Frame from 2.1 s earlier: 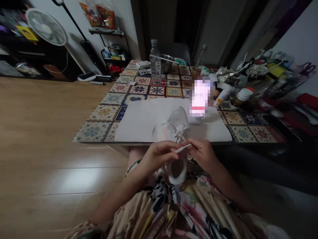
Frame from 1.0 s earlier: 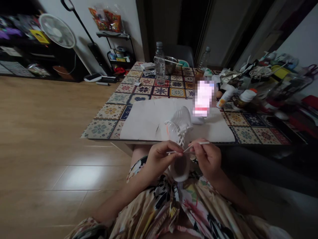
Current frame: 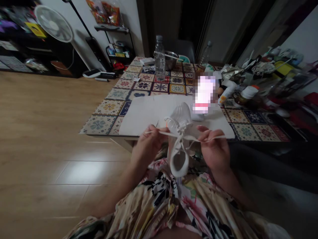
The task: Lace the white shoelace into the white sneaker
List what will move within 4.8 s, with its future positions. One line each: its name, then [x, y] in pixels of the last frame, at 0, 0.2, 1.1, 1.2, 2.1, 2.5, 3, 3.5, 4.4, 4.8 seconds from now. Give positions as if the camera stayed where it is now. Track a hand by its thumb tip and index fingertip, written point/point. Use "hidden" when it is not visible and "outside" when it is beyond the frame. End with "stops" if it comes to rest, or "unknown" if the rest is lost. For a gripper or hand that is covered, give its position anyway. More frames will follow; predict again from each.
white shoelace: [181, 137] [181, 146] [182, 146] [182, 144] [181, 141] [180, 142] [179, 144] [178, 145] [176, 148] [178, 156]
left hand: [161, 131]/[156, 135] [146, 124]/[141, 128] [169, 152]/[168, 154] [173, 150]/[172, 152] [184, 149]/[179, 149] [181, 149]/[177, 148] [179, 145]/[176, 149] [172, 136]/[168, 140] [178, 156]/[177, 152] [178, 154]/[179, 152]
right hand: [211, 141]/[209, 144] [226, 134]/[224, 139] [200, 153]/[198, 155] [195, 148]/[193, 150] [184, 141]/[183, 141] [182, 146]/[179, 146] [177, 150]/[180, 148] [181, 162]/[183, 163] [178, 150]/[175, 152] [191, 191]/[183, 197]

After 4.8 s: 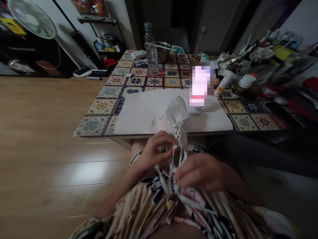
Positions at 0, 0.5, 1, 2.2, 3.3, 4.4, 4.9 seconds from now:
white shoelace: [175, 153] [177, 146] [178, 149] [179, 149] [179, 148] [180, 142] [177, 143]
left hand: [176, 150]/[176, 148] [179, 148]/[174, 149] [177, 154]/[172, 157] [180, 157]/[177, 157] [168, 141]/[163, 145] [148, 130]/[147, 132] [153, 130]/[150, 133]
right hand: [189, 187]/[182, 194] [184, 149]/[180, 152] [184, 157]/[186, 157] [183, 153]/[182, 160] [195, 154]/[193, 155] [224, 132]/[219, 137] [204, 148]/[204, 156]

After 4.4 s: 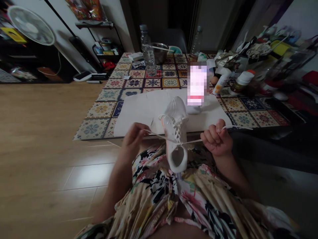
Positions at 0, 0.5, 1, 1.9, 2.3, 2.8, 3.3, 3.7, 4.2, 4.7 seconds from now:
left hand: [146, 131]/[146, 133] [151, 131]/[149, 134] [163, 147]/[164, 150] [174, 143]/[173, 144] [181, 144]/[178, 137] [177, 143]/[174, 142] [178, 141]/[175, 141] [176, 140]/[175, 140] [170, 132]/[170, 133] [175, 149]/[174, 144]
right hand: [221, 130]/[217, 135] [202, 147]/[203, 154] [189, 147]/[190, 150] [182, 138]/[180, 139] [178, 144]/[180, 142] [178, 141]/[177, 136] [177, 145]/[178, 148] [180, 146]/[177, 148] [178, 157]/[181, 159] [224, 225]/[218, 222]

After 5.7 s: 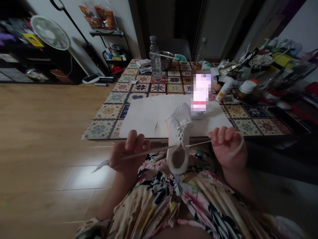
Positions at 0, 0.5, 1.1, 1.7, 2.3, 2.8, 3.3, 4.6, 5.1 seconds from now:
white shoelace: [180, 145] [180, 153] [179, 149] [177, 154] [176, 152] [180, 146] [179, 146] [182, 143] [183, 142]
left hand: [110, 163]/[114, 166] [183, 156]/[181, 155] [179, 154]/[179, 153] [180, 152]/[178, 154] [180, 149]/[176, 150] [142, 123]/[141, 129] [170, 148]/[168, 146] [185, 149]/[181, 139] [183, 148]/[180, 147]
right hand: [237, 134]/[228, 144] [183, 160]/[179, 159] [183, 156]/[178, 150] [181, 158]/[176, 159] [180, 157]/[174, 157] [228, 141]/[226, 144] [190, 147]/[193, 151] [183, 145]/[184, 145] [185, 140]/[185, 141]

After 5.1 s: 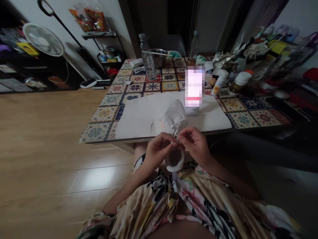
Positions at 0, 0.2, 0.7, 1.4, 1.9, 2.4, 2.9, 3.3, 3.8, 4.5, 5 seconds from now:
white shoelace: [177, 139] [176, 137] [175, 140] [172, 143] [172, 145] [176, 151] [174, 150] [175, 150] [176, 151] [178, 152] [189, 150]
left hand: [177, 145]/[174, 144] [175, 144]/[174, 142] [175, 143]/[172, 146] [171, 133]/[170, 138] [167, 143]/[165, 142] [173, 153]/[174, 147] [175, 150]/[173, 152] [176, 150]/[174, 149] [170, 152]/[168, 157] [180, 156]/[179, 154] [191, 158]/[193, 156]
right hand: [179, 137]/[179, 138] [177, 143]/[173, 142] [176, 147]/[175, 146] [175, 160]/[177, 164] [179, 149]/[172, 147] [198, 200]/[186, 211] [181, 150]/[179, 155] [182, 149]/[180, 152] [192, 156]/[193, 160] [180, 155]/[180, 158] [192, 146]/[192, 148]

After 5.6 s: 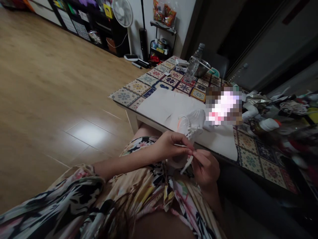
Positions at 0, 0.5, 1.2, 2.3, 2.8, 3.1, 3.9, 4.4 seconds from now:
white shoelace: [190, 154] [188, 144] [185, 144] [189, 145] [187, 146] [190, 146] [189, 141] [186, 144]
left hand: [196, 154]/[190, 153] [168, 115]/[161, 115] [174, 138]/[172, 143] [189, 147]/[189, 145] [190, 148]/[187, 147] [189, 147]/[184, 148] [188, 143]/[185, 144] [186, 139]/[184, 141]
right hand: [192, 158]/[189, 156] [233, 149]/[227, 155] [193, 152]/[193, 155] [188, 150]/[188, 149] [188, 151]/[187, 150] [195, 145]/[193, 147] [188, 148]/[192, 144] [188, 149]/[186, 151]

